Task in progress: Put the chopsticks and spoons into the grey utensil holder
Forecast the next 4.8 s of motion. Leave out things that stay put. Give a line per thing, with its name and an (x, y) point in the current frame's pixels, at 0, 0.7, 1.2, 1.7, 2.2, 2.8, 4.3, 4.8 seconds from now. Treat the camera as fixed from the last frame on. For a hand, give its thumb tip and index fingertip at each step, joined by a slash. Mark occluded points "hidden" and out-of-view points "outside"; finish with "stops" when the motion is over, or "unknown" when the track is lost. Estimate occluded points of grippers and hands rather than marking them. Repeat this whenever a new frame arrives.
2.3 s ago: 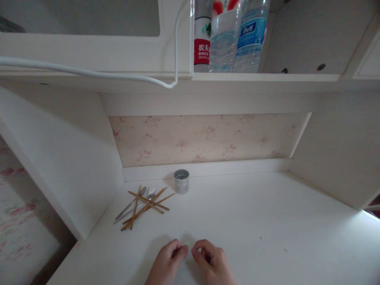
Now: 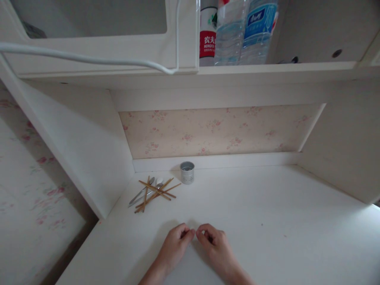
grey utensil holder: (188, 173) (188, 173) (188, 173) (188, 173) (188, 173) (187, 173) (202, 214) (201, 217)
wooden chopstick: (155, 190) (156, 190) (156, 190) (150, 219) (149, 233) stops
wooden chopstick: (159, 190) hidden hidden (153, 219) (153, 232) (151, 231) (155, 229) (155, 229)
wooden chopstick: (146, 194) hidden hidden (142, 229) (141, 237) (139, 234) (143, 243) (143, 243)
wooden chopstick: (155, 195) hidden hidden (157, 220) (158, 226) (155, 227) (160, 224) (160, 224)
white ceramic spoon: (158, 183) hidden hidden (162, 205) (160, 213) stops
metal spoon: (142, 191) hidden hidden (137, 227) (136, 233) (131, 234) (136, 233) (136, 233)
slim metal spoon: (146, 196) hidden hidden (141, 223) (136, 234) (131, 235) (137, 233) (137, 233)
left hand: (194, 229)/(189, 240) (167, 182)/(161, 178) (170, 188)/(165, 180) (164, 214)/(168, 205) (166, 226)/(167, 214) (162, 225)/(163, 216) (185, 247)/(187, 254) (158, 223)/(155, 236)
right hand: (197, 231)/(195, 237) (199, 230)/(196, 234) (199, 229)/(196, 233) (200, 230)/(197, 234) (198, 232)/(197, 235) (187, 187)/(191, 174) (206, 226)/(205, 220) (211, 230)/(211, 217)

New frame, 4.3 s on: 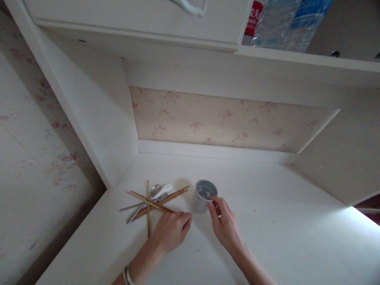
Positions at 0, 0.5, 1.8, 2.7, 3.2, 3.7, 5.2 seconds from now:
wooden chopstick: (154, 203) (154, 203) (159, 203) (168, 182) (204, 174) (206, 177) (217, 186)
left hand: (189, 219)/(190, 225) (166, 198)/(161, 208) (162, 201)/(159, 209) (175, 187)/(172, 190) (208, 180)/(204, 185) (207, 189)/(202, 192) (212, 213)/(200, 193)
right hand: (211, 205)/(209, 200) (214, 208)/(214, 199) (215, 205)/(214, 198) (217, 205)/(216, 197) (216, 205)/(216, 196) (216, 204)/(215, 196) (160, 211)/(161, 206)

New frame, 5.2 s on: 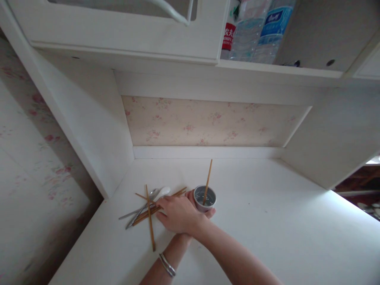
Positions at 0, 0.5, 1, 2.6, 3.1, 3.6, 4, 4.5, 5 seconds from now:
grey utensil holder: (205, 199) (205, 199) (206, 199) (211, 204) (213, 205) (215, 207) (215, 208) (210, 202) (208, 203)
wooden chopstick: (157, 204) (157, 201) (224, 176) (212, 186) (216, 186) (215, 188) (215, 188) (211, 182) (211, 182)
left hand: (210, 210)/(198, 192) (212, 213)/(199, 191) (214, 210)/(206, 192) (219, 216)/(211, 191) (222, 218)/(213, 193) (222, 222)/(215, 194) (222, 224)/(216, 194) (218, 215)/(211, 190) (204, 219)/(202, 191)
right hand: (160, 212)/(161, 208) (162, 206)/(159, 202) (222, 179)/(218, 179) (216, 188)/(212, 190) (217, 189)/(213, 191) (217, 189)/(212, 193) (216, 190)/(211, 193) (215, 195)/(211, 183) (209, 207)/(209, 184)

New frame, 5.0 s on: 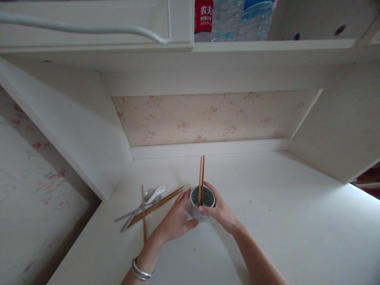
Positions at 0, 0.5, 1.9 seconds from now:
wooden chopstick: (144, 219) (144, 218) (195, 175)
left hand: (197, 220)/(195, 191) (150, 204)/(145, 206) (196, 171)/(196, 169)

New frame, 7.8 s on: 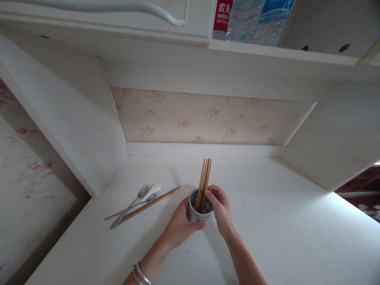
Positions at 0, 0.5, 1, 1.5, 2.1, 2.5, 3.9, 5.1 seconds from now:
grey utensil holder: (201, 207) (200, 207) (201, 207) (201, 207) (201, 207) (200, 208) (191, 217) (193, 216)
wooden chopstick: (150, 204) (150, 204) (152, 203) (157, 205) (165, 210) (170, 205) (180, 189) hidden
wooden chopstick: hidden hidden (154, 206) (159, 207) (168, 213) (170, 232) stops
right hand: (206, 190)/(207, 189) (207, 191)/(202, 190) (207, 191)/(202, 187) (206, 191)/(203, 188) (207, 191)/(202, 188) (207, 192)/(201, 188) (198, 198)/(189, 197) (199, 193)/(192, 194)

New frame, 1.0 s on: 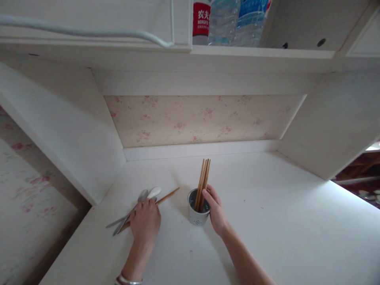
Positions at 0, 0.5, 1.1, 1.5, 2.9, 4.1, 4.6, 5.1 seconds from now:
grey utensil holder: (199, 207) (199, 206) (199, 207) (199, 208) (189, 218) (191, 216) (191, 231) (189, 228)
wooden chopstick: (151, 207) (157, 208) (165, 213) (170, 207) (176, 191) hidden hidden hidden
wooden chopstick: (151, 209) (156, 210) (166, 215) (167, 233) (167, 233) (167, 233) (167, 233) (185, 220)
left hand: (155, 204)/(154, 205) (157, 207)/(162, 204) (165, 213)/(167, 204) (171, 208)/(172, 210) (180, 201)/(181, 197) (199, 236)/(191, 195) (191, 255)/(191, 202) (189, 245)/(187, 199)
right hand: (204, 190)/(200, 187) (203, 191)/(200, 187) (204, 190)/(199, 187) (204, 191)/(199, 188) (195, 198)/(187, 197) (197, 193)/(191, 195) unknown

